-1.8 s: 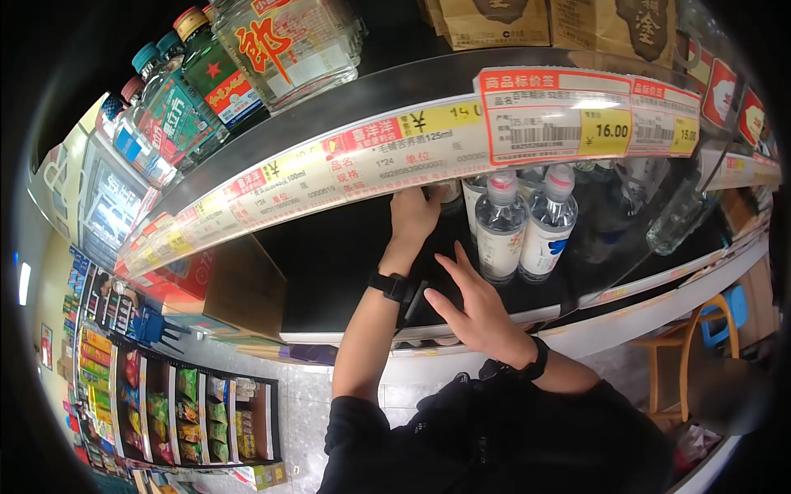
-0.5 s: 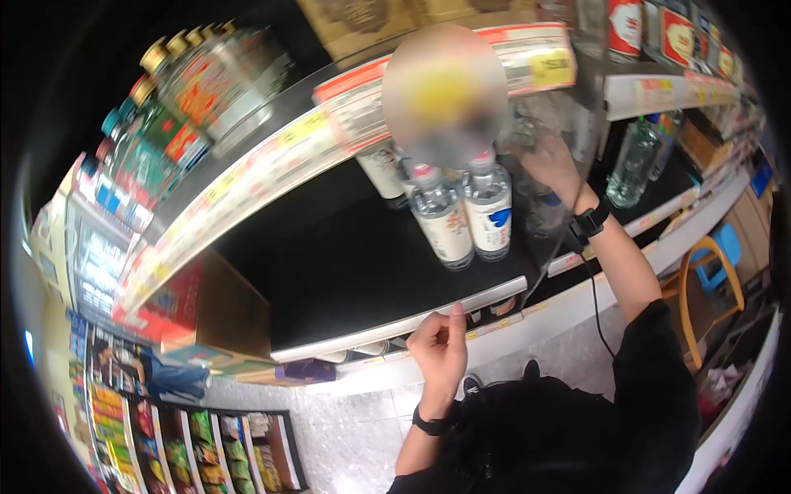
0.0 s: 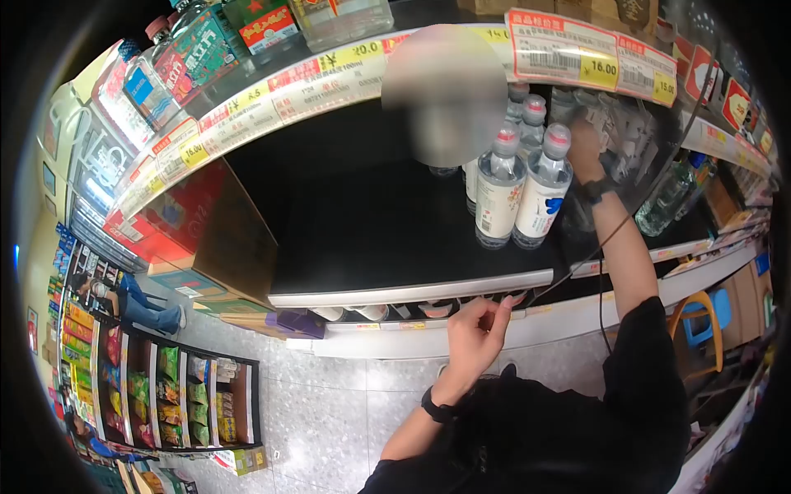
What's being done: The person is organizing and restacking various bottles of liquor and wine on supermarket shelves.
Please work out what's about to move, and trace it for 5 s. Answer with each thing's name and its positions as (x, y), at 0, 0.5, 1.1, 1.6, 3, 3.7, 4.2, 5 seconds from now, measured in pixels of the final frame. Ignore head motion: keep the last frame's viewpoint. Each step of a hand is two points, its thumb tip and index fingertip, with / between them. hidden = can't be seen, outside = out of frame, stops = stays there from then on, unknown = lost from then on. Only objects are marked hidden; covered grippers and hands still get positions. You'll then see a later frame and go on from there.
pink-capped clear bottle with floral label: (569, 111) (572, 123) (613, 184) (650, 241) (439, 206) (431, 166) (437, 155) (445, 141)
left hand: (508, 296)/(498, 315) (531, 301)/(519, 318) (575, 298)/(560, 309) (600, 322)/(600, 288) (400, 256)/(415, 227) (390, 216)/(413, 202) (397, 176)/(419, 173) (412, 188)/(433, 185)
right hand: (552, 122)/(571, 111) (557, 144)/(583, 119) (596, 203)/(622, 180) (618, 263)/(657, 241) (432, 244)/(459, 194) (430, 272)/(447, 204) (423, 227)/(450, 172) (447, 271)/(436, 245)

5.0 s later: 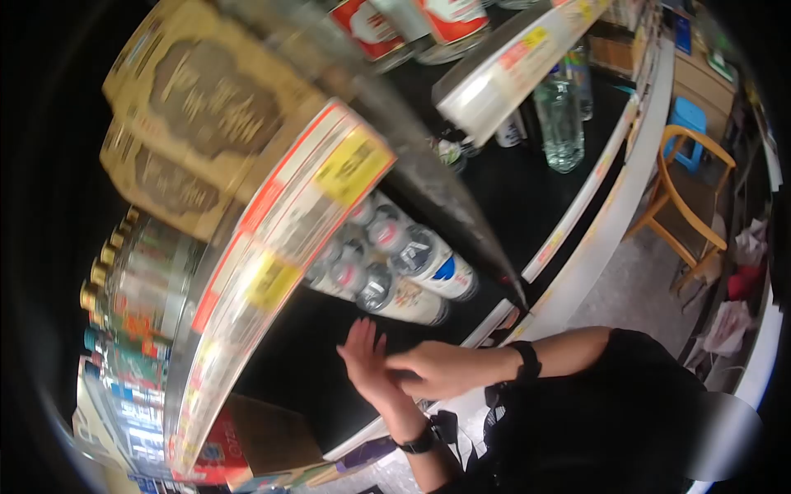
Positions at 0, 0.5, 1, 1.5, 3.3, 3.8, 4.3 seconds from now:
pink-capped clear bottle with blue-patterned label: hidden hidden hidden hidden (533, 386) (347, 378) (339, 362)
left hand: (336, 347)/(355, 320) (471, 326)/(488, 329) (487, 330)/(499, 328) (486, 344)/(485, 343) (481, 428)/(452, 389) (370, 407)/(355, 376) (347, 402)/(358, 361)
right hand: (406, 387)/(387, 369) (521, 189)/(511, 163) (432, 161)/(442, 127) (425, 143)/(408, 118) (569, 358)/(558, 299) (373, 390)/(355, 343) (373, 382)/(363, 333)

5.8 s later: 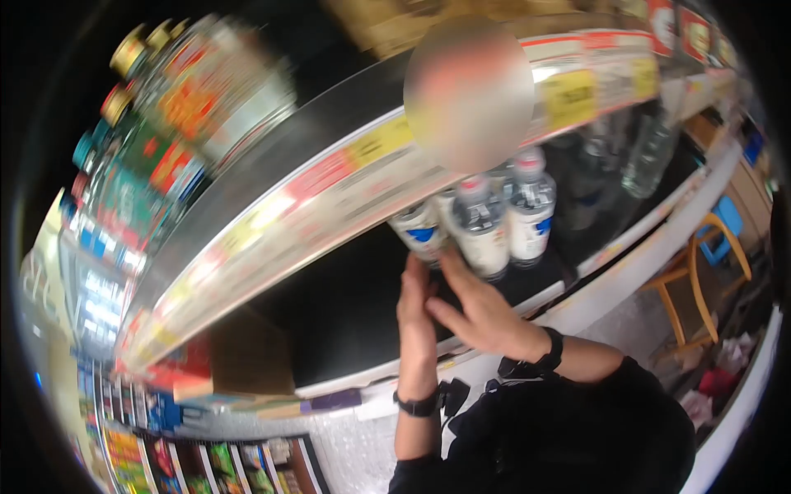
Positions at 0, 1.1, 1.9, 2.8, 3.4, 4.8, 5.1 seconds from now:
pink-capped clear bottle with blue-patterned label: (419, 227) (384, 208) stops
pink-capped clear bottle with red tree label: hidden hidden hidden (600, 170) (676, 332) (428, 281) (426, 258)
left hand: (394, 282)/(409, 261) (503, 302)/(512, 304) (504, 316)/(516, 312) (609, 320)/(600, 281) (613, 426)/(615, 339) (403, 349)/(416, 294) (400, 326)/(416, 278)
right hand: (432, 321)/(438, 266) (524, 125)/(545, 107) (527, 121)/(544, 106) (600, 200)/(614, 174) (639, 357)/(648, 283) (453, 356)/(463, 301) (449, 349)/(461, 287)

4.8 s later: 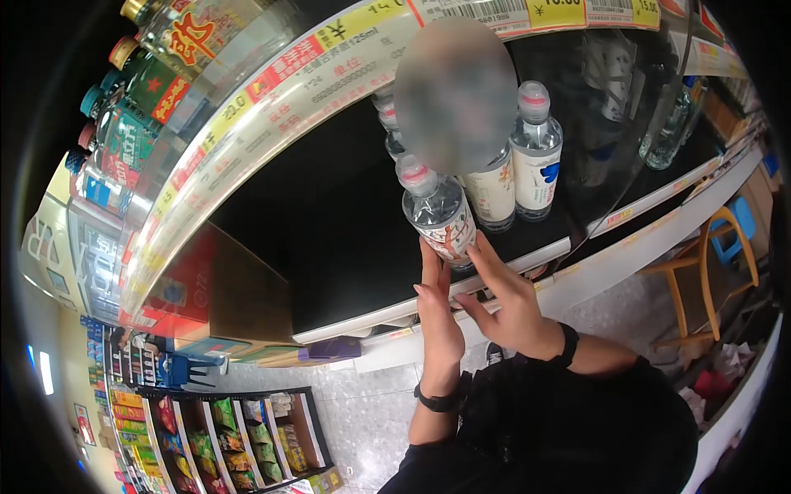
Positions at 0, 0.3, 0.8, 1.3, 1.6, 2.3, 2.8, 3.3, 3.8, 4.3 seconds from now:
pink-capped clear bottle with red tree label: (439, 216) (439, 193) (440, 185) (438, 198) stops
blue-capped clear glass bottle: (669, 127) (669, 127) (669, 127) (669, 127) (669, 127) (656, 126) (699, 178) (659, 292) (406, 298) (354, 252)
left hand: (404, 282)/(426, 230) (404, 258)/(428, 215) (412, 251)/(425, 210) (580, 292)/(573, 283) (652, 254)/(644, 260) (667, 215)/(661, 204) (695, 239)/(681, 196) (614, 336)/(593, 296) (391, 337)/(356, 301) (351, 310)/(349, 271)
right hand: (457, 300)/(473, 240) (455, 293)/(473, 226) (468, 283)/(476, 229) (625, 248)/(623, 252) (667, 167)/(702, 150) (643, 154)/(664, 126) (671, 218)/(682, 176) (637, 332)/(601, 264) (387, 324)/(403, 272) (366, 285)/(390, 227)

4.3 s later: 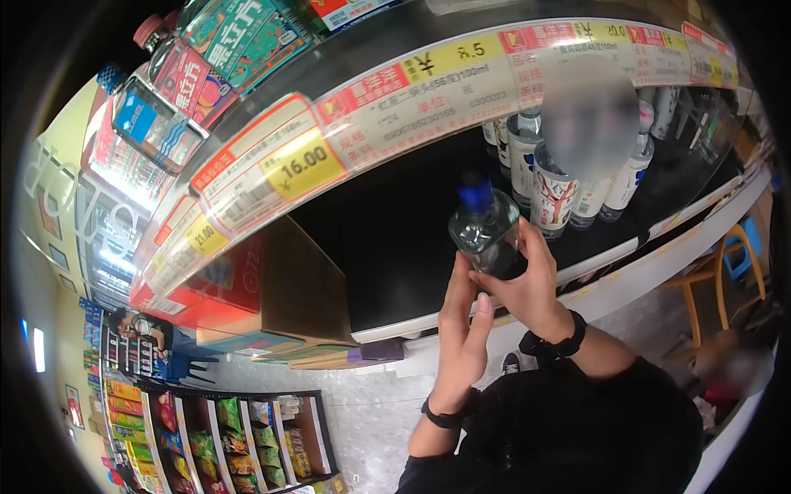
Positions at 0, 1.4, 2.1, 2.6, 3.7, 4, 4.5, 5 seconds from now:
blue-capped clear glass bottle: (486, 230) (477, 163) (485, 162) stops
gold-capped glass bottle with shiny gold label: (724, 129) (724, 129) (724, 129) (724, 129) (724, 129) (726, 131) (725, 136) (725, 153)
left hand: (484, 291)/(460, 254) (430, 204)/(456, 192) (617, 272)/(612, 294) (722, 250)/(720, 259) (735, 147)/(722, 125) (734, 127)/(721, 115) (734, 135)/(721, 124) (736, 155)/(721, 135)
right hand: (474, 270)/(511, 210) (472, 232)/(506, 177) (629, 285)/(625, 264) (740, 254)/(739, 246) (735, 181)/(733, 174) (743, 180)/(739, 174) (741, 171)/(738, 159) (740, 157)/(733, 146)

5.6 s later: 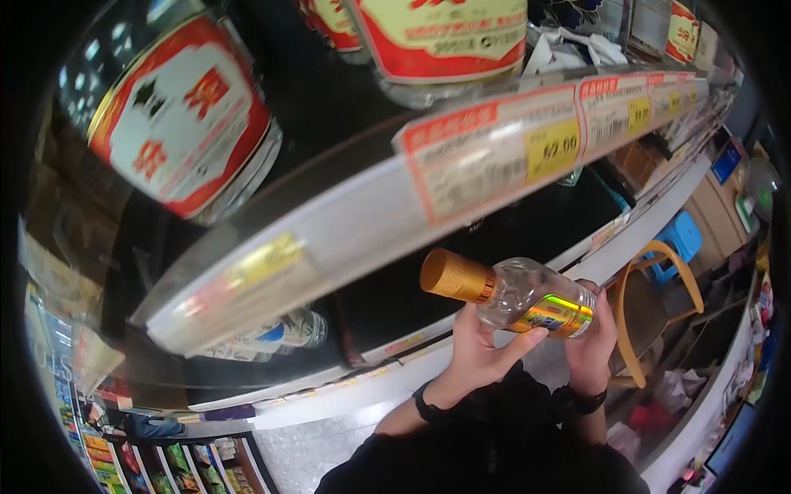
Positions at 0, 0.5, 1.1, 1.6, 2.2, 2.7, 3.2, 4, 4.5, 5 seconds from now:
gold-capped glass bottle with shiny gold label: (525, 296) (524, 409) (348, 461) (198, 426) (183, 357) (193, 347) (195, 341) (197, 326) (194, 312) (196, 304)
left hand: (539, 336)/(519, 278) (522, 471)/(510, 428) outside/(342, 472) (219, 438)/(186, 405) (206, 373)/(189, 351) (216, 371)/(201, 344) (182, 371)/(205, 345) (173, 342)/(200, 319) (162, 317)/(197, 298) (165, 302)/(198, 284)
right hand: (603, 291)/(578, 281) (592, 395)/(573, 390) (418, 451)/(398, 450) (227, 427)/(214, 404) (215, 406)/(206, 369) (214, 401)/(218, 361) (216, 390)/(216, 347) (210, 372)/(220, 330) (208, 354)/(224, 311) (201, 334)/(225, 292)

